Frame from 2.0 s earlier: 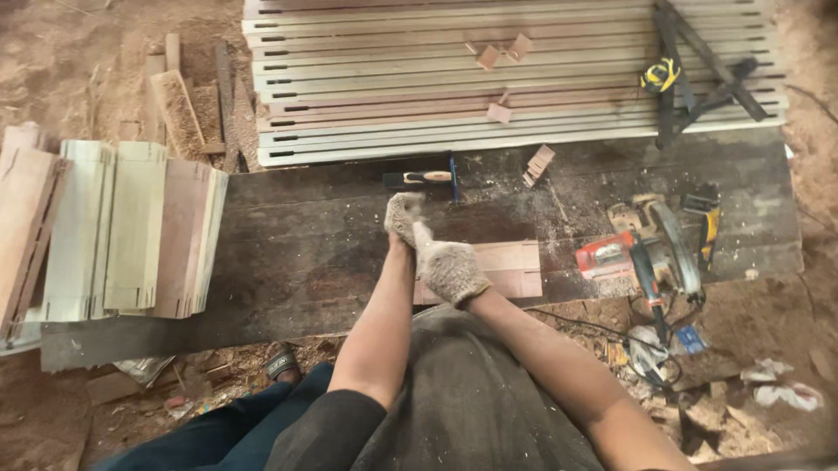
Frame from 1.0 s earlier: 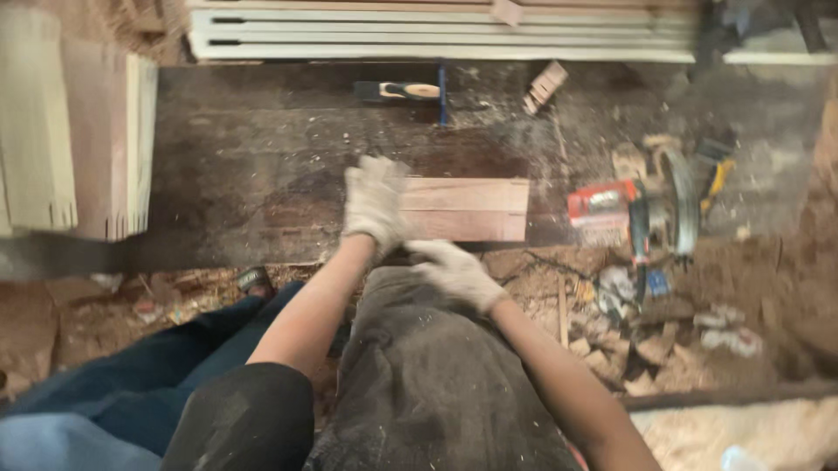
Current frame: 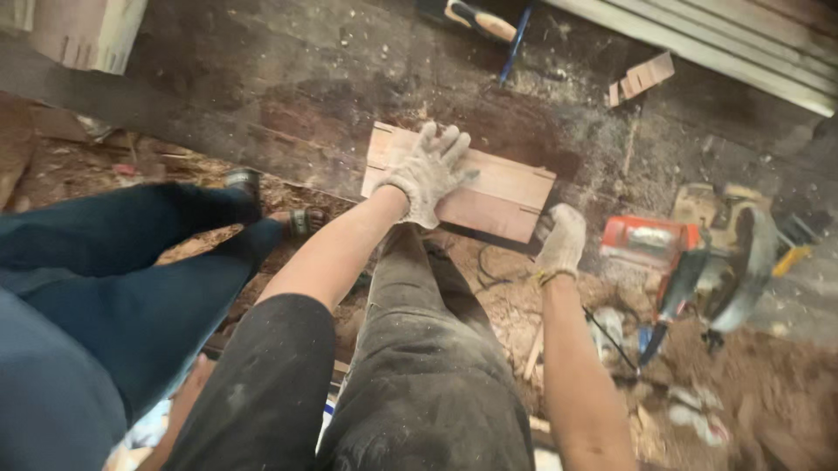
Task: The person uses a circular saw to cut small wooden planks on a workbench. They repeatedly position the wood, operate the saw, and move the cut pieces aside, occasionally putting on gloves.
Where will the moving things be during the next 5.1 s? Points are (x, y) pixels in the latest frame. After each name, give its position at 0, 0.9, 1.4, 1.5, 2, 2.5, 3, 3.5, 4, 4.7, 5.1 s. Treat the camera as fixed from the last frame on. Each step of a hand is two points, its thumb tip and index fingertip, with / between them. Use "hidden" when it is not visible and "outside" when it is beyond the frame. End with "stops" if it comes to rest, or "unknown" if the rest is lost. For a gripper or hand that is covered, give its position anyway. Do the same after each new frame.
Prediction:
red circular saw: (694, 255) (694, 255) (677, 250) (676, 237) (688, 242) (541, 285) (530, 256) (528, 259) (529, 252) (530, 247) (530, 245)
short pale tan wooden plank: (469, 167) (440, 163) (479, 185) (480, 180) (485, 180) (484, 169) (484, 162) stops
short pinkish wooden plank: (457, 205) (432, 202) (468, 221) (466, 217) (472, 216) (474, 206) stops
left hand: (417, 220)/(455, 167) (415, 223)/(451, 161) (442, 242)/(486, 183) (446, 244)/(482, 178) (443, 236)/(481, 175) (451, 224)/(483, 167) (449, 217)/(482, 167) (451, 223)/(485, 168) stops
right hand: (540, 193)/(537, 196) (544, 188)/(529, 188) (638, 252)/(679, 239) (636, 246)/(667, 239) (655, 227)/(664, 238) (534, 312)/(534, 306) (517, 296)/(514, 293) (516, 299)/(515, 295) (519, 296)/(518, 291) stops

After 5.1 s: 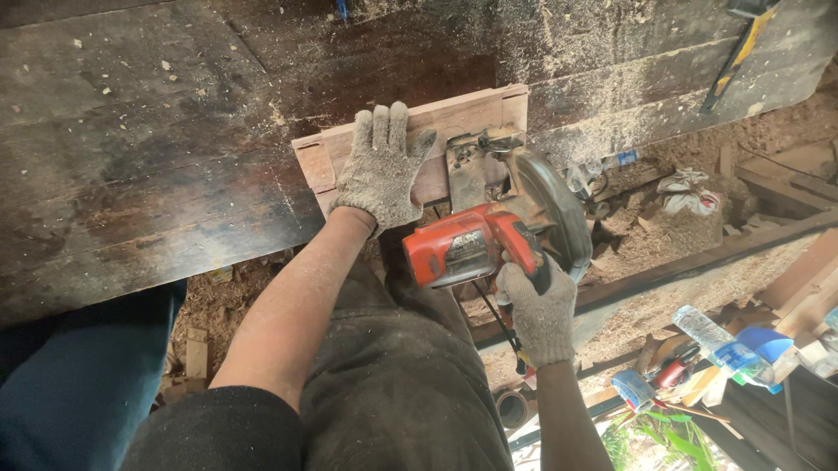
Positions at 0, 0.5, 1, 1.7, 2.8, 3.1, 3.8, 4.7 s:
red circular saw: (499, 228) (498, 222) (497, 210) (498, 203) (493, 182) (493, 173) (494, 156) (499, 147)
short pale tan wooden plank: (416, 126) (416, 126) (416, 122) (418, 126) (417, 126) (417, 126) (418, 133) (332, 172)
short pinkish wooden plank: (428, 181) (428, 181) (427, 177) (429, 180) (424, 166) (327, 199) (329, 198) (329, 216)
left hand: (412, 207)/(426, 127) (411, 203)/(427, 129) (417, 206)/(427, 127) (408, 174)/(432, 132) (414, 181)/(428, 135) (416, 186)/(427, 140) (418, 192)/(425, 145) (412, 207)/(414, 166)
right hand: (508, 267)/(508, 257) (507, 262)/(506, 253) (509, 252)/(506, 239) (510, 246)/(509, 232) (503, 226)/(505, 214) (504, 215)/(506, 207) (503, 194)/(505, 185) (523, 194)/(527, 179)

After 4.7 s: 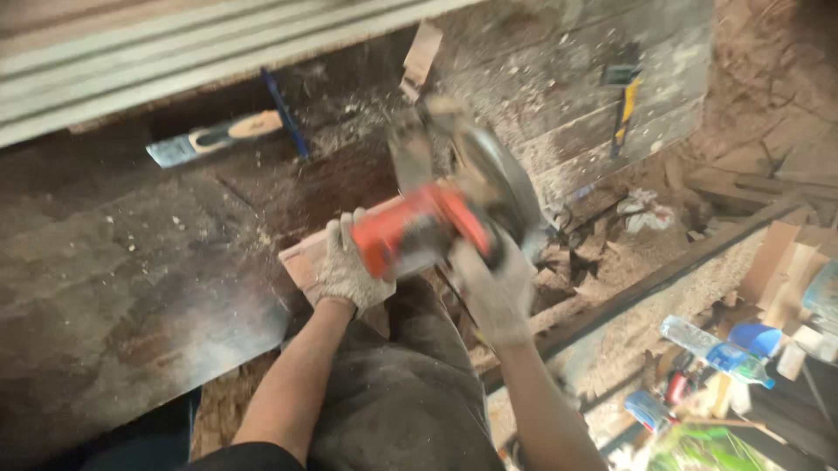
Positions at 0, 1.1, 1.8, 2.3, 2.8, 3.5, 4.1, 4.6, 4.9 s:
red circular saw: (448, 203) (583, 185) (579, 178) stops
short pale tan wooden plank: (312, 249) (386, 227) (372, 211) (371, 214) (380, 210) (362, 234) (362, 234) (356, 249) (355, 245)
short pinkish wooden plank: (314, 287) (404, 267) (391, 251) (390, 251) (396, 248) (381, 266) (389, 276) (377, 282) (377, 282)
small wooden offcut: hidden (439, 200) (431, 181) (430, 176) (450, 84) (439, 86) stops
left hand: (385, 265)/(382, 230) (380, 283)/(360, 222) (376, 286)/(360, 220) (378, 288)/(358, 220) (375, 288)/(361, 215) (320, 323)/(317, 309) (315, 309)/(310, 300) (271, 292)/(232, 275) (276, 284)/(266, 265)
right hand: (462, 244)/(465, 230) (571, 227)/(593, 208) (441, 192)/(451, 171) (433, 185)/(440, 175) (456, 96)/(460, 66) (453, 247)/(459, 222) (458, 230)/(467, 205) (436, 201)/(453, 171) (448, 202)/(444, 186)

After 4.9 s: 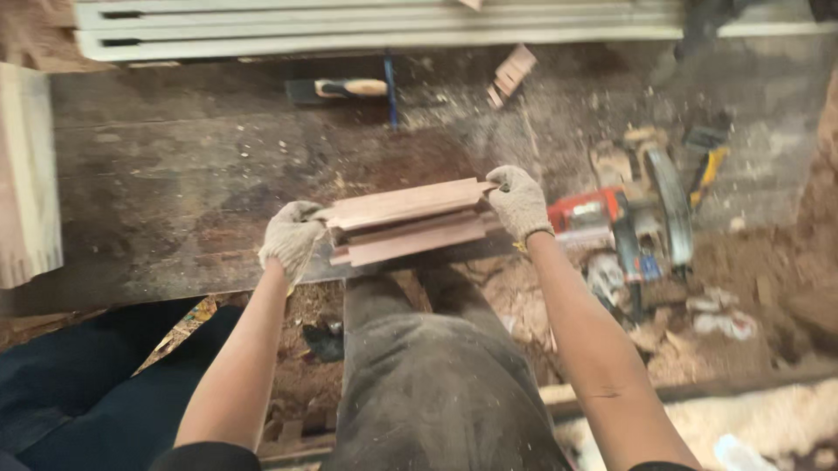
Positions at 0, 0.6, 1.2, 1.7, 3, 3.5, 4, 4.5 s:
red circular saw: (626, 203) (626, 203) (626, 203) (626, 203) (618, 202) (512, 276) (512, 261) (513, 252)
short pale tan wooden plank: (403, 203) (435, 209) (437, 210) (435, 209) (468, 205) (460, 193) (459, 184) (463, 179)
short pinkish wooden plank: (410, 241) (434, 231) (433, 231) (433, 230) (464, 225) (453, 224) (458, 219) (461, 213)
left hand: (329, 222)/(324, 207) (423, 260)/(417, 205) (428, 252)/(420, 215) (429, 250)/(423, 213) (454, 244)/(449, 212) (451, 221)/(443, 197) stops
right hand: (494, 190)/(494, 177) (490, 229)/(497, 221) (472, 234)/(486, 225) (472, 231)/(481, 225) (602, 208)/(611, 216) (526, 290)/(530, 283) (518, 272)/(516, 272) (517, 271)/(516, 274)

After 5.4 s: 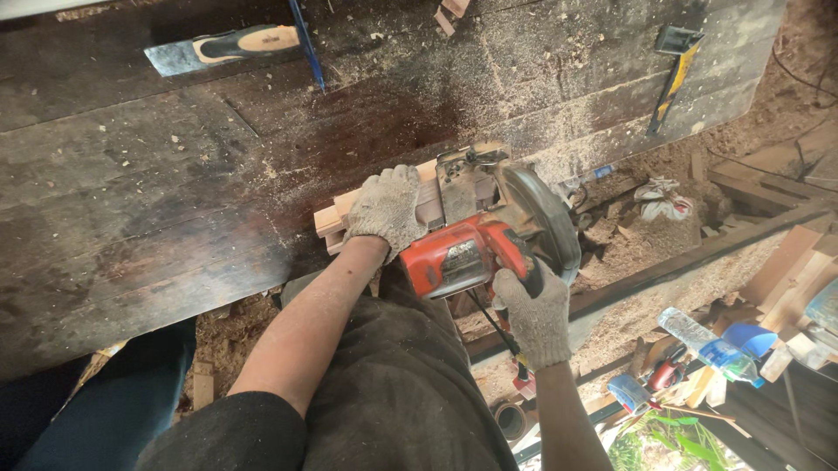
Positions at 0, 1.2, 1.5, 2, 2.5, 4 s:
red circular saw: (490, 233) (494, 224) (492, 222) (491, 216) (483, 186) (606, 161)
short pale tan wooden plank: (422, 171) (427, 176) (426, 177) (426, 180) (348, 209) (425, 189)
short pinkish wooden plank: (427, 203) (429, 205) (429, 205) (427, 205) (338, 249) (432, 213)
left hand: (422, 220)/(412, 181) (417, 217)/(415, 185) (417, 213)/(416, 186) (413, 208)/(414, 189) (417, 221)/(413, 197) (417, 248)/(401, 206)
right hand: (502, 276)/(501, 266) (504, 269)/(505, 257) (503, 267)/(504, 256) (502, 261)/(501, 251) (493, 225)/(493, 217) (576, 184)/(592, 181)

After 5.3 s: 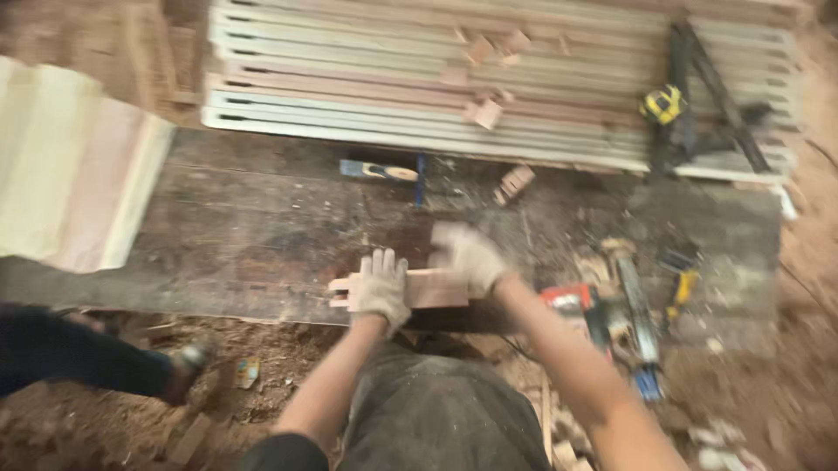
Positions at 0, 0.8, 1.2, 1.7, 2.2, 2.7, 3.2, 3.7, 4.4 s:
red circular saw: (602, 304) (602, 304) (602, 304) (602, 304) (602, 304) (599, 296) (602, 301) (492, 332) (489, 320)
short pale tan wooden plank: (414, 275) (431, 294) (426, 284) (422, 285) (425, 285) (463, 293) (458, 283) (452, 284) (453, 287)
short pinkish wooden plank: (416, 294) (433, 276) (430, 268) (427, 269) (428, 267) (464, 278) (460, 266) stops
left hand: (402, 289)/(404, 247) (413, 305)/(421, 277) (413, 301)/(419, 259) (409, 297)/(415, 262) (411, 297)/(415, 273) (452, 315)/(449, 279) (445, 300)/(443, 273) (442, 294)/(445, 265) (444, 296)/(449, 265)
right hand: (434, 275)/(432, 238) (477, 302)/(482, 295) (456, 292)/(468, 289) (457, 290)/(468, 290) (478, 298)/(478, 289) (578, 319)/(590, 310) (601, 321)/(601, 319) (490, 357)/(492, 352) (490, 346)/(491, 341)

